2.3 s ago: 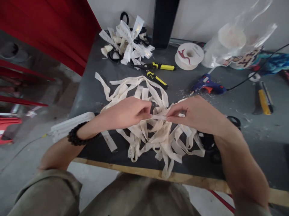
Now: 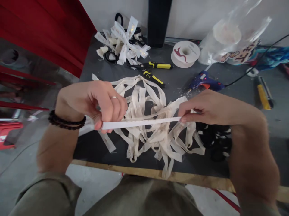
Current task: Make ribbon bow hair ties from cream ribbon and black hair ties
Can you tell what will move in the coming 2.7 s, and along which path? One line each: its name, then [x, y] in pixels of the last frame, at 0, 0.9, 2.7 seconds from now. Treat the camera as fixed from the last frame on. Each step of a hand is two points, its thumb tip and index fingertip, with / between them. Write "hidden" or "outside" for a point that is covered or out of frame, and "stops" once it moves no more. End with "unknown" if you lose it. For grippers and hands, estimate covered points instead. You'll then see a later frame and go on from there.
cream ribbon strip: [143, 123] [140, 124] [139, 140]
left hand: [109, 131]/[103, 133] [145, 161]/[146, 154] [144, 133]/[145, 123]
right hand: [179, 119]/[183, 123] [181, 122]/[185, 124] [176, 132]/[173, 134]

